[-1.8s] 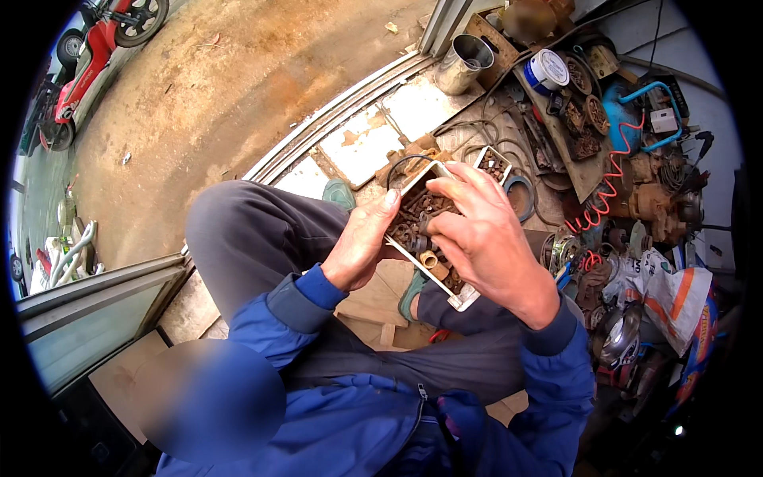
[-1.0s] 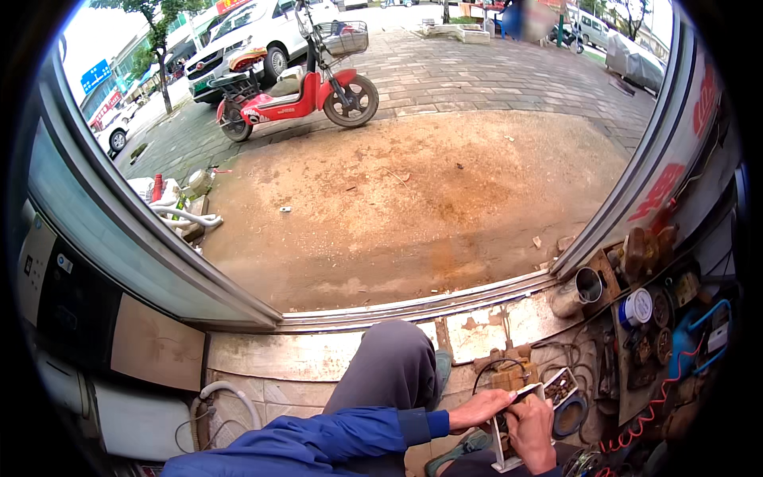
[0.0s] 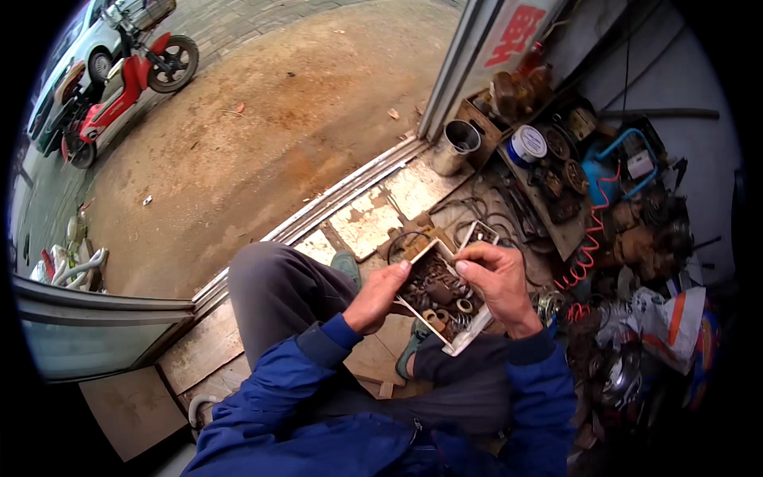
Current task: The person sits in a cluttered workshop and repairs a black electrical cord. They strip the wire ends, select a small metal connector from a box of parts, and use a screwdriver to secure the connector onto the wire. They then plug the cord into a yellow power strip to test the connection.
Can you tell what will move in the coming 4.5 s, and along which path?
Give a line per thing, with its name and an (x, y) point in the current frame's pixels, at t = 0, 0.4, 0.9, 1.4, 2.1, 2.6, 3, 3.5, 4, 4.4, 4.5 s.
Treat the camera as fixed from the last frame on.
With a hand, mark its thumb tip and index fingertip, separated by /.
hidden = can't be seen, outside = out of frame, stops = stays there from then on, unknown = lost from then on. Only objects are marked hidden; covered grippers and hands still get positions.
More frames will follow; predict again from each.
small metal screw: (453, 260) (477, 258) hidden hidden (483, 248) (467, 256) (503, 240) hidden hidden hidden hidden
right hand: (457, 268)/(453, 261) (486, 257)/(480, 251) (486, 260)/(485, 259) (477, 271)/(479, 265) (496, 245)/(483, 255) (480, 251)/(469, 265) (508, 244)/(502, 241) (478, 267)/(481, 260) (450, 285)/(448, 279) (469, 266)/(474, 256) (471, 264)/(475, 258)

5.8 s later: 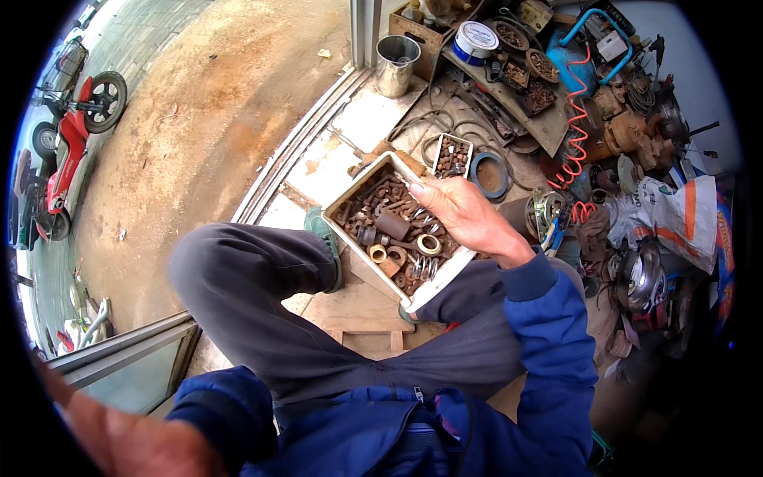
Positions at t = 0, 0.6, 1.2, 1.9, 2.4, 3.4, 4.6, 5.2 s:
white box of rusty parts: (397, 231) (393, 238) (415, 260) (413, 254) (414, 256) (419, 269) (416, 252) (387, 226)
right hand: (417, 187)/(438, 211) (408, 199)/(423, 210) (413, 222)/(407, 217) (425, 217)/(423, 209) (425, 215)/(406, 203) (400, 231)/(407, 219) (411, 205)/(408, 196) (411, 219)/(415, 217)

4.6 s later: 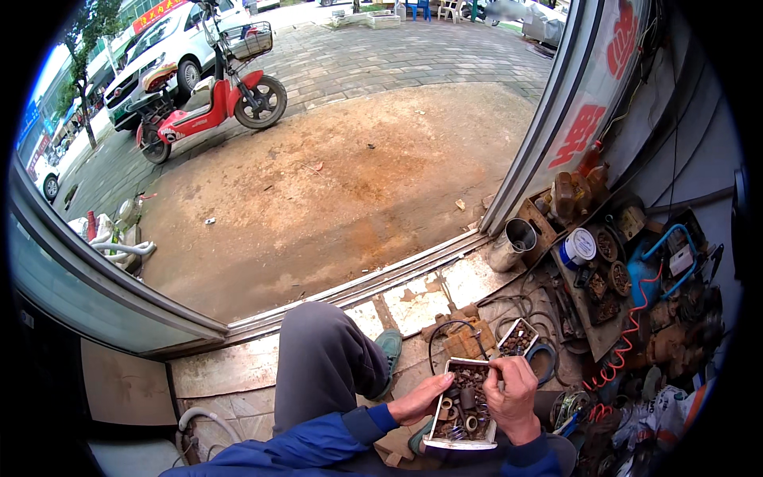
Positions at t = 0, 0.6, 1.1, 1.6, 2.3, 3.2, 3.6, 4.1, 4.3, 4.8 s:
white box of rusty parts: (465, 403) (460, 375) (505, 344) (595, 349) (606, 334) stops
left hand: (450, 374)/(466, 379) (436, 350)/(457, 352) (505, 303)/(516, 318) (463, 262)/(463, 267) (492, 309)/(480, 306) (474, 355)/(486, 347) (472, 235)/(480, 221) (386, 206)/(391, 192) (384, 210)/(389, 196) (362, 209)/(368, 197)
right hand: (495, 372)/(497, 366) (490, 381)/(488, 380) (556, 383)/(534, 384) (606, 360)/(600, 369) (603, 349)/(600, 348) (513, 403)/(513, 394) (502, 476)/(503, 471) outside outside outside

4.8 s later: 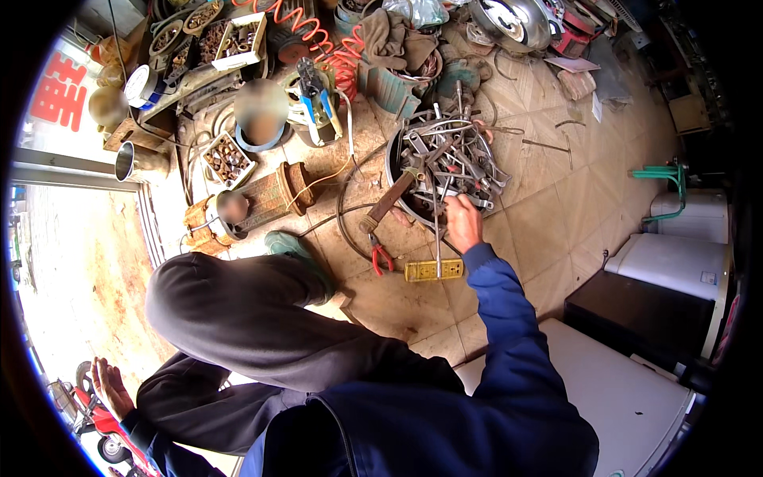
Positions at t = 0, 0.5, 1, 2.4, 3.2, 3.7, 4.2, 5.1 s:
long steel socket wrench: (436, 233) (436, 233) (436, 233) (428, 226) (426, 224) (424, 219) (428, 221) (432, 230)
small thin metal tool: (447, 191) (504, 235) (379, 257) (374, 270) stops
right hand: (452, 206)/(449, 199) (506, 234)/(500, 232) (388, 277)/(381, 266) (415, 255)/(414, 258) (412, 258)/(409, 259) (411, 257)/(407, 258) (414, 258)/(410, 255) (447, 249)/(428, 263)

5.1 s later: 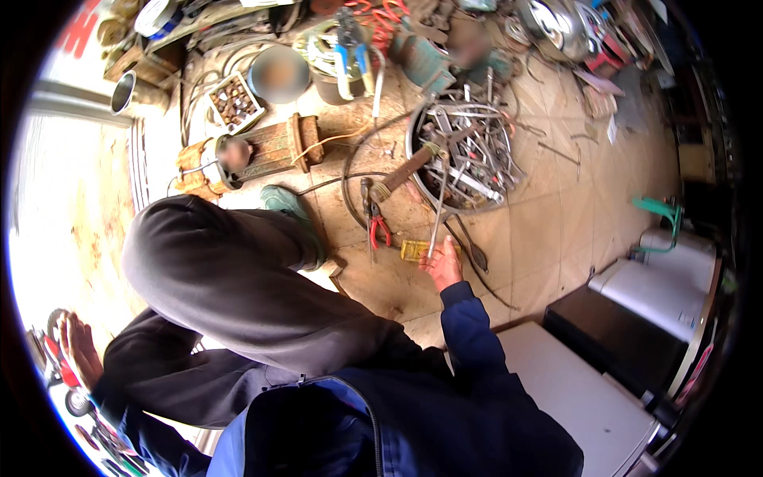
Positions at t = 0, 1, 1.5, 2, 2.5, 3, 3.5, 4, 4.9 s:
round metal basin of tools: (463, 155) (482, 161) (475, 159) (475, 159) (475, 159) (475, 159) (475, 159) (475, 159) hidden
brown-handled hammer: (404, 173) (404, 173) (404, 173) (446, 207) (447, 208) (489, 224) (453, 176) hidden hidden
long steel socket wrench: (439, 212) (490, 225) (490, 225) (490, 225) (490, 225) (490, 225) (490, 225) (490, 225) hidden
left hand: (70, 327)/(65, 314) (79, 347)/(73, 335) (73, 326)/(68, 314) (70, 314)/(65, 302) (69, 313)/(65, 300) (72, 312)/(68, 300) (76, 333)/(72, 322) (71, 326)/(65, 308) (179, 187)/(181, 184)
right hand: (451, 234)/(428, 245) (502, 213)/(502, 222) (463, 232)/(476, 226) (420, 232)/(435, 231) (424, 231)/(427, 234) (469, 235)/(466, 243) (485, 179)/(489, 187) (518, 179)/(524, 168) (139, 147)/(132, 133)

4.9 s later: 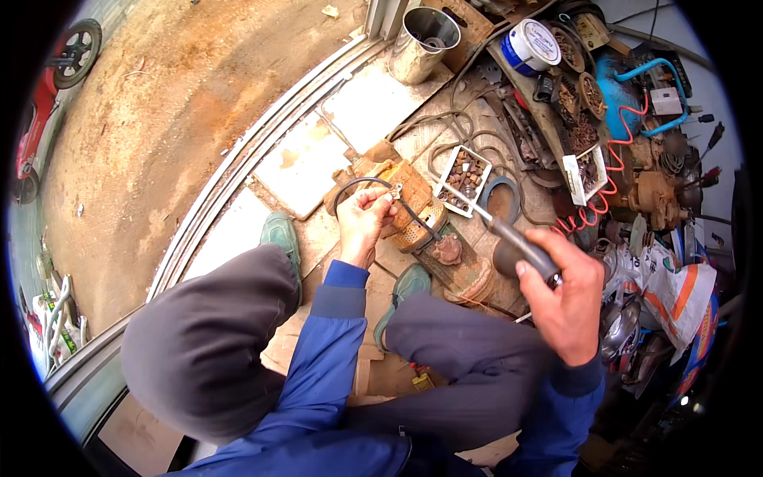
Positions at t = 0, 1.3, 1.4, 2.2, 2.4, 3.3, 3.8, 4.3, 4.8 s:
large black-handled screwdriver: (507, 233) (463, 210) (461, 208) (459, 203) (458, 203) (452, 201) (443, 195) (446, 181) (441, 171)
left hand: (388, 195)/(389, 194) (403, 196)/(402, 192) (402, 194)/(401, 192) (402, 196)/(398, 188) (403, 199)/(400, 187) (409, 199)/(404, 182) (409, 200)/(400, 182) (405, 200)/(389, 194) (407, 201)/(391, 193)
right hand: (530, 265)/(537, 233) (487, 236)/(486, 206) (487, 233)/(487, 202) (487, 226)/(484, 198) (487, 225)/(484, 197) (485, 227)/(478, 194) (478, 216)/(469, 186) (479, 194)/(467, 170) (485, 170)/(450, 160)

